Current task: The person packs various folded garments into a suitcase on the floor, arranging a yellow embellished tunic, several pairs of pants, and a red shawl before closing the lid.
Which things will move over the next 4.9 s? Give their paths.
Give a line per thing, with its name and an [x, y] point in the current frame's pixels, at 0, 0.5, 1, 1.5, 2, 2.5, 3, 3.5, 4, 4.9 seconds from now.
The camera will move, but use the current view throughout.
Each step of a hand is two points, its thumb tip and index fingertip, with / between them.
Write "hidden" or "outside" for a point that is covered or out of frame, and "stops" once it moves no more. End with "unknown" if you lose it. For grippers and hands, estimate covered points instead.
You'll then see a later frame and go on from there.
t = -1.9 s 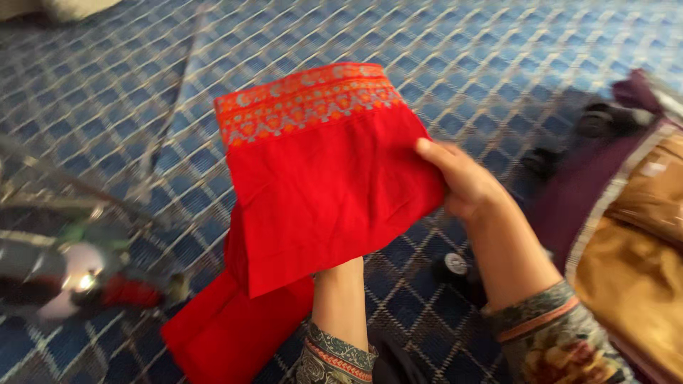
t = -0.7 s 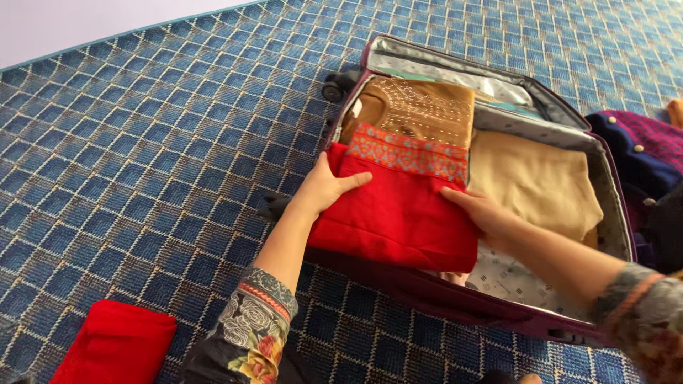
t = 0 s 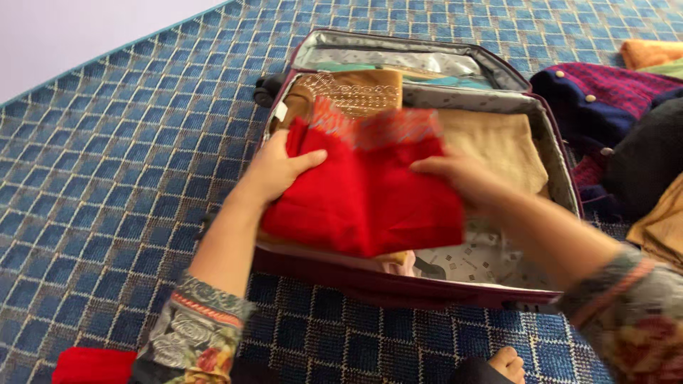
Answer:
red garment with orange patterned border: [365, 181] [510, 190] [480, 142] [471, 135] [487, 128] [482, 133] [458, 131] [468, 133] [468, 148] [471, 148]
left hand: [323, 155]/[312, 137] [447, 184]/[438, 163] [431, 155]/[411, 118] [425, 153]/[430, 126] [439, 191]/[429, 163] [452, 201]/[429, 159] [456, 177]/[439, 147] [452, 171]/[442, 142] [449, 151]/[437, 120] [449, 182]/[438, 154]
right hand: [415, 165]/[407, 155] [543, 175]/[528, 164] [514, 136]/[518, 130] [499, 150]/[518, 121] [419, 153]/[418, 120] [412, 150]/[415, 127] [461, 146]/[474, 111] [467, 150]/[480, 126] [468, 150]/[482, 122] [473, 172]/[491, 141]

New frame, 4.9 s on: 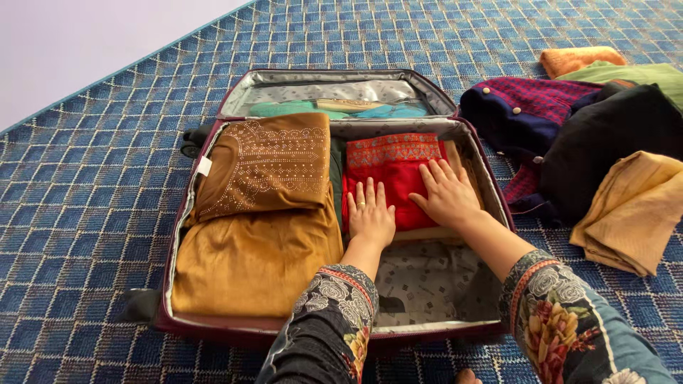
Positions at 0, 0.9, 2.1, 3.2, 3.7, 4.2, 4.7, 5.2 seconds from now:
left hand: [392, 207]/[378, 181] [389, 240]/[383, 213] [238, 231]/[226, 205] outside outside outside outside outside/[83, 377]
right hand: [411, 196]/[424, 163] [411, 223]/[417, 190] [262, 228]/[247, 190] outside outside outside outside [37, 356]/[42, 345]

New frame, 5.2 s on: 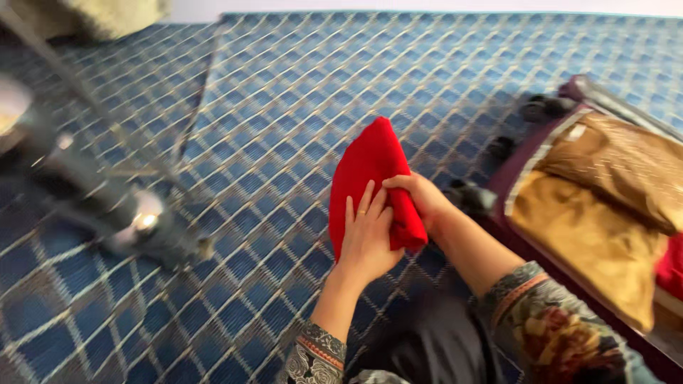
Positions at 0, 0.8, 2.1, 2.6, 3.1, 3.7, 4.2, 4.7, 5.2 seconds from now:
plain red folded pants: [371, 181] [643, 274] [613, 282] [654, 273] [659, 291] [671, 292] [640, 260] [643, 263] [617, 251]
left hand: [401, 248]/[394, 215] [575, 207]/[606, 202] [604, 279]/[596, 235] [519, 149]/[517, 148] [598, 240]/[579, 201] [560, 208]/[561, 188] [631, 202]/[647, 172] [663, 198]/[669, 191] [641, 195]/[643, 203]
right hand: [385, 182]/[376, 177] [622, 262]/[635, 231] outside outside outside outside [662, 206]/outside outside outside

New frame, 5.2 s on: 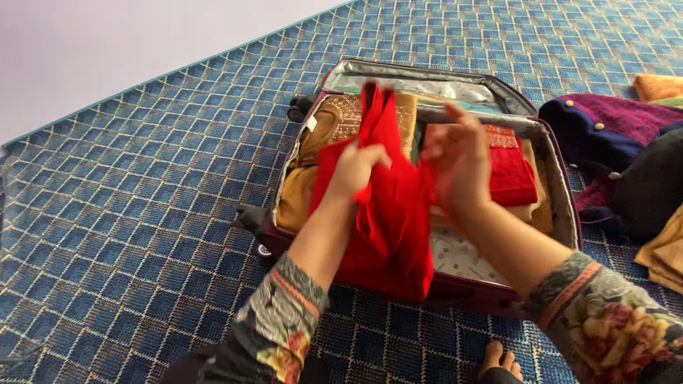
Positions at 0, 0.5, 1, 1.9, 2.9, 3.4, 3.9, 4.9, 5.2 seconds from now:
plain red folded pants: [384, 208] [326, 214] [324, 227] [369, 180] [312, 181] [308, 183] [308, 181] [367, 172] [368, 174]
left hand: [381, 156]/[386, 161] [250, 178]/[261, 170] [253, 199]/[256, 191] [397, 237]/[364, 192] [303, 218]/[320, 201] [286, 223]/[311, 201] [287, 222]/[312, 201] [320, 198]/[291, 189] [326, 201]/[297, 181]
right hand: [464, 120]/[448, 107] [475, 153]/[471, 153] [403, 206]/[395, 207] [436, 158]/[430, 155] [354, 137]/[350, 137] [343, 150]/[338, 162] [334, 158]/[329, 157] [360, 218]/[338, 186] [350, 211]/[346, 182]

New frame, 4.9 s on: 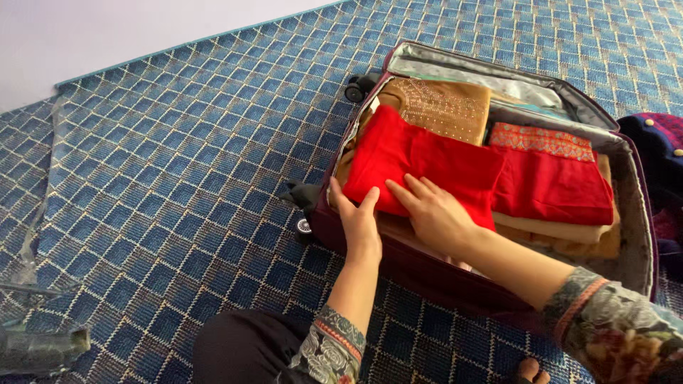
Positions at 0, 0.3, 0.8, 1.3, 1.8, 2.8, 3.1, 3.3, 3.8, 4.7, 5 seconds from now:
plain red folded pants: [425, 169] [426, 171] [422, 184] [427, 186] [430, 182] [421, 183] [420, 182] [425, 178] [433, 181] [442, 186] [534, 193]
left hand: [372, 188]/[341, 174] [376, 192]/[349, 167] [370, 190]/[349, 163] [369, 187]/[351, 166] [371, 183]/[353, 160] [425, 185]/[429, 169] [447, 240]/[459, 237] [420, 214]/[450, 211] [339, 153]/[369, 156] [398, 152]/[386, 159] [474, 160]/[480, 167]
right hand: [409, 215]/[392, 179] [403, 206]/[402, 176] [409, 141]/[419, 122] [392, 138]/[401, 121] [399, 179]/[397, 143] [479, 188]/[465, 202] [473, 189]/[461, 197] [477, 178]/[467, 183] [487, 191]/[481, 194] [503, 182]/[493, 188] [604, 190]/[588, 189]

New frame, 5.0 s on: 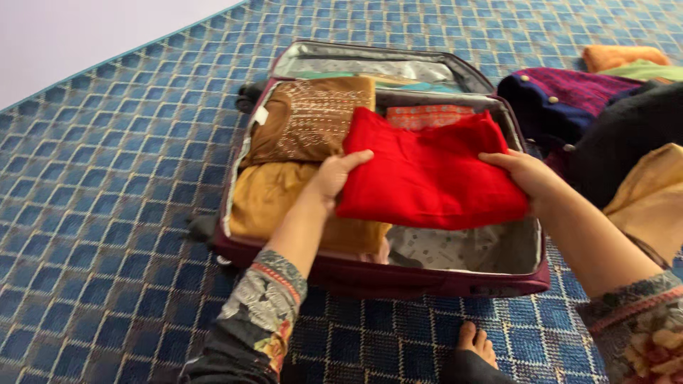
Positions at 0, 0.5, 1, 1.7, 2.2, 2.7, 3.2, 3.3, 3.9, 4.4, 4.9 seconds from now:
plain red folded pants: [429, 171] [487, 127] [445, 148] [442, 136] [439, 139] [442, 140] [432, 142] stops
left hand: [366, 153]/[377, 158] [415, 116]/[415, 110] [398, 148]/[374, 129] [396, 140]/[376, 115] [390, 145]/[386, 111] [436, 137]/[431, 110] [413, 138]/[395, 113] [414, 139]/[397, 114] [392, 91]/[384, 76] [364, 112]/[351, 96] [314, 122]/[307, 104]
right hand: [483, 156]/[473, 156] [545, 116]/[534, 112] [490, 142]/[495, 138] [490, 134]/[497, 122] [484, 138]/[496, 124] [453, 131]/[451, 109] [420, 143]/[435, 116] [419, 144]/[436, 118] [425, 146]/[442, 118] [377, 112]/[383, 88] [325, 131]/[329, 109]

